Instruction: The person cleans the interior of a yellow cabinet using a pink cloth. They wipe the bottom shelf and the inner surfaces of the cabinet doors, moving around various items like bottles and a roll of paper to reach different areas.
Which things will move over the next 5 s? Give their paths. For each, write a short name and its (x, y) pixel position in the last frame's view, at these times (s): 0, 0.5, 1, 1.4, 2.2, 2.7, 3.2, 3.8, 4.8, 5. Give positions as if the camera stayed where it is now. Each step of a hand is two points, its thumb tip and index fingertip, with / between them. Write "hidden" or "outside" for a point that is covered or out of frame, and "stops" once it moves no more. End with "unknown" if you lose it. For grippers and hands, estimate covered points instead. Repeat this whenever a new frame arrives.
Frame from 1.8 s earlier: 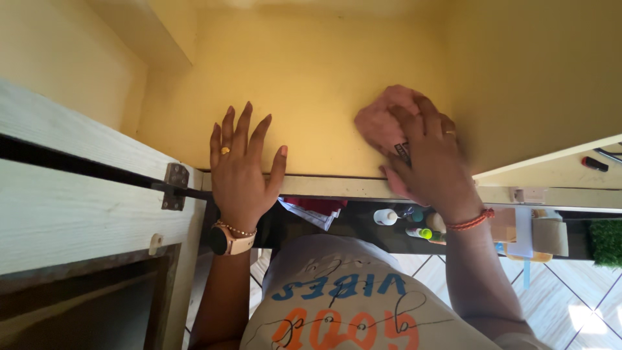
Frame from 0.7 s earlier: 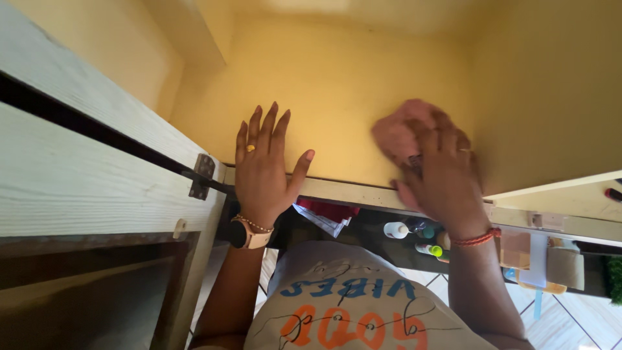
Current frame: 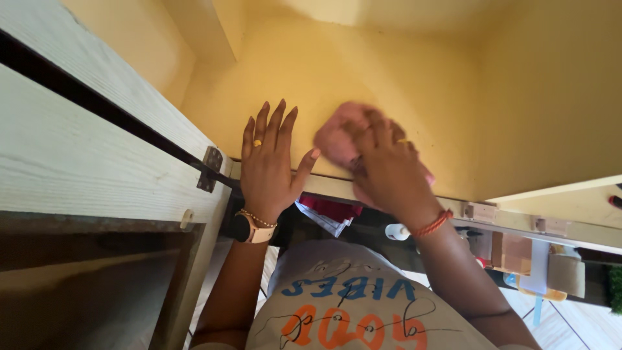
pink cloth: (350, 138) (364, 82) (315, 99) (349, 133) (331, 143) (409, 135) (341, 143) (413, 133) (414, 148) (394, 150)
left hand: (316, 149)/(290, 110) (317, 151)/(294, 114) (316, 151)/(278, 104) (314, 151)/(278, 104) (314, 152)/(287, 105) (314, 150)/(288, 109) (313, 151)/(290, 109) (313, 152)/(291, 113) stops
right hand: (353, 166)/(349, 123) (362, 69)/(370, 40) (310, 111)/(308, 75) (350, 158)/(349, 114) (320, 171)/(314, 134) (398, 157)/(413, 115) (338, 172)/(339, 132) (402, 157)/(418, 115) (415, 180)/(415, 137) (394, 178)/(391, 133)

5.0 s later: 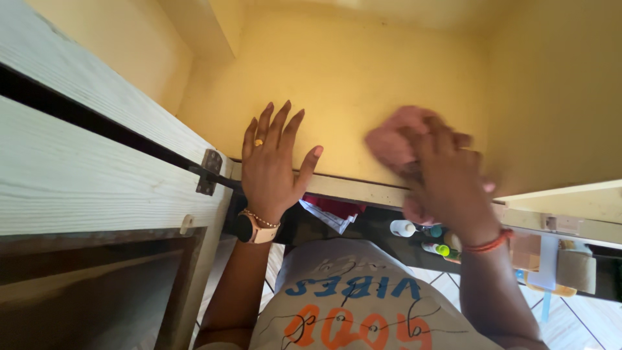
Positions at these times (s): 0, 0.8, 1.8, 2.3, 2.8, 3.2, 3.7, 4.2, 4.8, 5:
pink cloth: (403, 146) (410, 183) (388, 174) (352, 165) (351, 170) (360, 180) (393, 198) (391, 192) (385, 195) (348, 184)
left hand: (318, 148)/(298, 112) (313, 148)/(300, 111) (304, 148)/(297, 116) (302, 147)/(291, 113) (303, 150)/(293, 115) (309, 152)/(292, 113) (312, 150)/(299, 117) (315, 151)/(302, 121) (322, 190)/(307, 149) (318, 230)/(299, 195)
right hand: (403, 174)/(400, 128) (434, 225)/(405, 189) (385, 185)/(391, 146) (364, 189)/(342, 163) (359, 199)/(332, 169) (383, 223)/(351, 189) (372, 250)/(379, 210) (368, 229)/(356, 199) (358, 216)/(352, 193) (319, 205)/(310, 177)

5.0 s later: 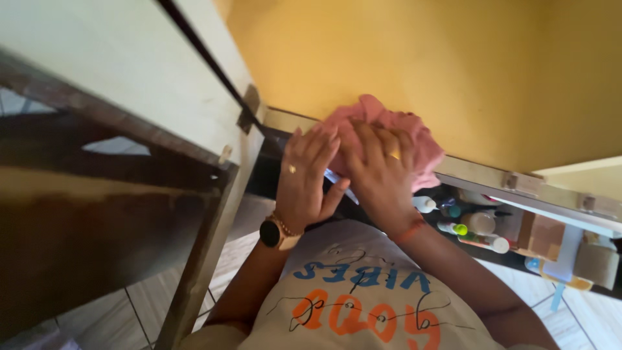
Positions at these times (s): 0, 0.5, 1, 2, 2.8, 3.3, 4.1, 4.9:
pink cloth: (381, 138) (329, 116) (434, 156) (461, 167) (480, 176) (478, 179) (572, 206) (578, 205)
left hand: (348, 178)/(335, 138) (323, 186)/(309, 152) (339, 145)/(360, 119) (391, 112)/(397, 80) (390, 118)/(400, 82) (463, 150)/(475, 112) (505, 174)/(512, 140) (514, 173)/(520, 143)
right hand: (347, 159)/(343, 127) (299, 144)/(287, 116) (395, 177)/(402, 157) (409, 186)/(435, 166) (439, 202)/(453, 179) (442, 195)/(498, 176) (531, 226)/(581, 212) (514, 210)/(563, 208)

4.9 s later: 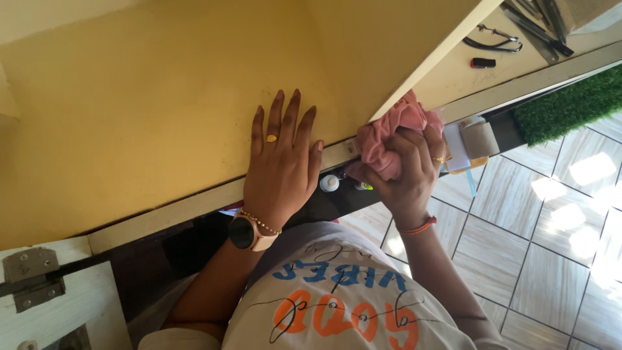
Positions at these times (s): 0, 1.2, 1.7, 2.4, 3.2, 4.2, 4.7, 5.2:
pink cloth: (397, 134) (429, 122) (411, 123) (431, 122) (489, 94) (578, 69) (529, 91) (432, 118)
black-capped pen: (546, 39) (546, 39) (546, 39) (546, 39) (546, 39) (548, 36) (575, 37) (575, 37)
left hand: (319, 144)/(309, 110) (313, 143)/(309, 112) (312, 142)/(310, 113) (318, 141)/(314, 117) (345, 169)/(325, 117) (348, 170)/(317, 128) (348, 170)/(320, 121) (348, 168)/(319, 118)
right hand: (353, 168)/(386, 145) (390, 152)/(415, 127) (376, 155)/(405, 126) (398, 151)/(430, 124) (470, 120)/(488, 97) (561, 90)/(586, 68) (508, 114)/(535, 89) (403, 150)/(426, 128)

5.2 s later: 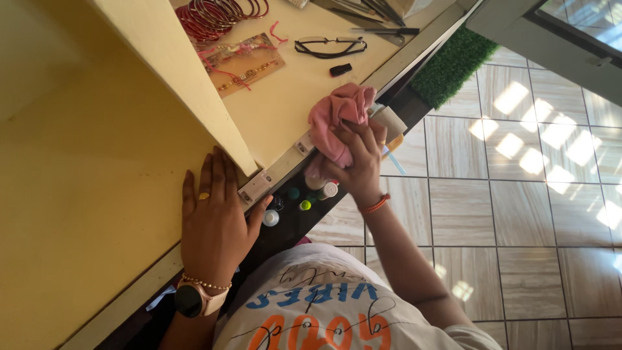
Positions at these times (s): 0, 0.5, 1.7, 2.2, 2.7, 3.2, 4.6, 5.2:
pink cloth: (338, 122) (422, 64) (382, 91) (426, 43) (430, 42) (430, 43) (312, 177) (192, 217)
black-capped pen: (387, 31) (387, 31) (387, 31) (374, 60) (374, 50) (369, 33) (369, 33) hidden
left hand: (268, 197)/(224, 159) (274, 195)/(233, 155) (273, 193)/(229, 154) (275, 194)/(232, 154) (274, 193)/(232, 153) (275, 193)/(233, 153) (269, 187)/(232, 145) (108, 243)/(77, 217)
right hand: (323, 159)/(337, 132) (414, 89)/(427, 62) (384, 113)/(393, 89) (406, 58)/(401, 43) (416, 60)/(409, 49) (415, 46)/(436, 21) (320, 196)/(314, 177) (199, 248)/(178, 232)

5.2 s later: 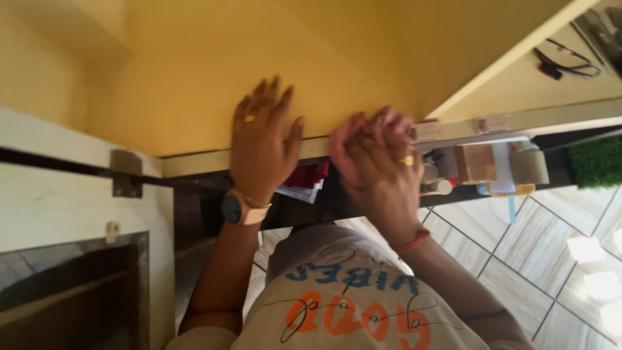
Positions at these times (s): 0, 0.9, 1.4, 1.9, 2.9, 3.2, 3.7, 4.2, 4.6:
pink cloth: (364, 138) (374, 140) (317, 145) (374, 138) (364, 140) (346, 143) (323, 151) (345, 142) (307, 148)
left hand: (301, 119)/(287, 86) (296, 118)/(285, 88) (291, 117)/(280, 86) (290, 113)/(281, 83) (291, 113)/(280, 87) (292, 114)/(278, 87) (286, 115)/(275, 84) (286, 114)/(276, 84) (277, 116)/(268, 84)
right hand: (348, 168)/(349, 143) (358, 164)/(358, 146) (310, 169)/(303, 156) (360, 158)/(361, 145) (354, 175)/(351, 148) (342, 171)/(338, 151) (324, 195)/(317, 165) (335, 174)/(336, 149) (303, 181)/(294, 154)

